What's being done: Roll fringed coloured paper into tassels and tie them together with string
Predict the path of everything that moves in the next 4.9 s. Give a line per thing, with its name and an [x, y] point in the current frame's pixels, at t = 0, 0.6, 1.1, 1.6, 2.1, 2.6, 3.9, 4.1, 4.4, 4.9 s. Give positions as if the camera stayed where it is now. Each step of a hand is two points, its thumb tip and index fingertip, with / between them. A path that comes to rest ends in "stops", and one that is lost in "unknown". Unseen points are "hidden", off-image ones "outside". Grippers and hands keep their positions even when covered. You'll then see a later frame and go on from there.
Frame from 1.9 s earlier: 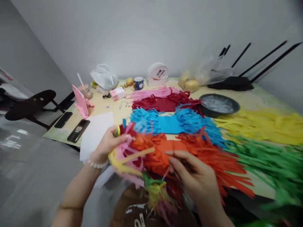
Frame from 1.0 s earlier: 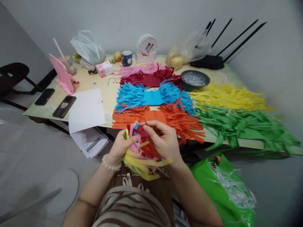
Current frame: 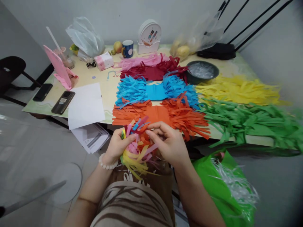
multicoloured paper tassel bunch: [137, 148] [138, 146] [137, 153] [133, 145] [134, 146] [134, 146] [136, 161] [136, 157] [136, 152] [134, 148]
white string: hidden [156, 129] hidden hidden hidden hidden hidden hidden [150, 139] [153, 140]
left hand: [138, 135]/[135, 138] [140, 139]/[139, 133] [141, 143]/[141, 145] [131, 135]/[131, 133] [130, 136]/[131, 132] [134, 143]/[140, 139] [141, 152]/[144, 142] [138, 145]/[141, 138] [132, 136]/[132, 133] [129, 138]/[130, 134]
right hand: [146, 132]/[146, 130] [171, 122]/[173, 126] [142, 135]/[139, 136] [145, 139]/[140, 135] [145, 139]/[139, 136] [142, 137]/[140, 136] [136, 147]/[134, 146] [138, 140]/[139, 141] [149, 133]/[148, 131] [143, 141]/[141, 142]

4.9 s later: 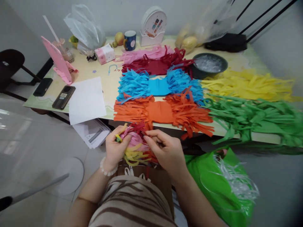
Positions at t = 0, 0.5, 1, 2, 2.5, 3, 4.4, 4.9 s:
multicoloured paper tassel bunch: [135, 144] [139, 146] [140, 145] [136, 143] [142, 145] [141, 148] [138, 143] [141, 147]
white string: [155, 136] [160, 137] [164, 139] hidden hidden [171, 143] hidden hidden
left hand: [131, 134]/[132, 130] [138, 142]/[144, 139] [135, 134]/[137, 133] [136, 134]/[134, 132] [141, 142]/[143, 140] [132, 139]/[138, 138] [137, 130]/[138, 129] [141, 139]/[142, 140]
right hand: [145, 137]/[142, 138] [144, 132]/[144, 133] [180, 130]/[178, 129] [145, 136]/[143, 138] [146, 135]/[150, 137] [181, 130]/[183, 132] [145, 136]/[144, 137] [141, 134]/[141, 135]

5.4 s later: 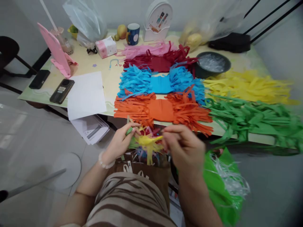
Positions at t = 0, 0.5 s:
right hand: [164, 131]/[164, 131] [152, 129]/[149, 127]

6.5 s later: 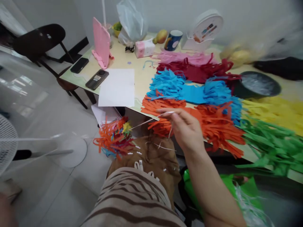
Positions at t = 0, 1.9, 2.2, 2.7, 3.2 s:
multicoloured paper tassel bunch: [115, 137] [106, 154] [129, 147] [128, 139] [132, 145]
white string: [141, 124] [134, 163] [166, 146] [226, 157] [197, 161]
right hand: [172, 112]/[165, 117] [116, 148]/[123, 152] [171, 168]/[187, 175] unknown

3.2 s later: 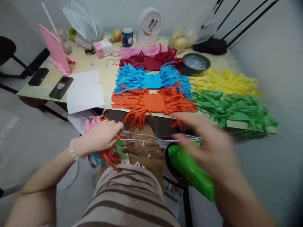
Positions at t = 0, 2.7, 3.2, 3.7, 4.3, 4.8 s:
multicoloured paper tassel bunch: [104, 144] [65, 139] [78, 131] [95, 120] [111, 119] [104, 106]
white string: [154, 139] [125, 125] [103, 105] [133, 54] [117, 97] hidden
left hand: [115, 136]/[118, 135] [65, 142]/[72, 137] unknown
right hand: [174, 145]/[168, 124] [150, 134]/[151, 137] [112, 100]/[121, 104] outside [99, 44]/[105, 60] [108, 98]/[110, 106]

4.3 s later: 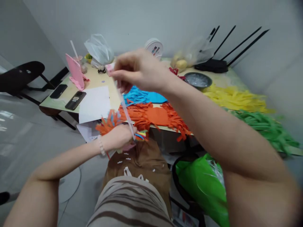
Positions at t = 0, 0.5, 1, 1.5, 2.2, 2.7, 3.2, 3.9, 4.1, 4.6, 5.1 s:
multicoloured paper tassel bunch: [118, 129] [112, 116] [107, 105] [114, 105] [116, 99] stops
white printed paper sheets: [89, 131] [89, 131] [89, 131] [89, 131] [89, 131] [80, 128] [110, 132] [141, 137] [139, 135] [143, 135] [141, 127]
right hand: [114, 75]/[118, 85] [118, 112]/[119, 119] [118, 104]/[119, 104] [112, 106]/[111, 98] [115, 94]/[116, 82] [115, 137]/[110, 133] [121, 130]/[120, 130] [151, 137]/[144, 134] [144, 132]/[144, 132] [157, 116]/[160, 127] [154, 122]/[157, 131]

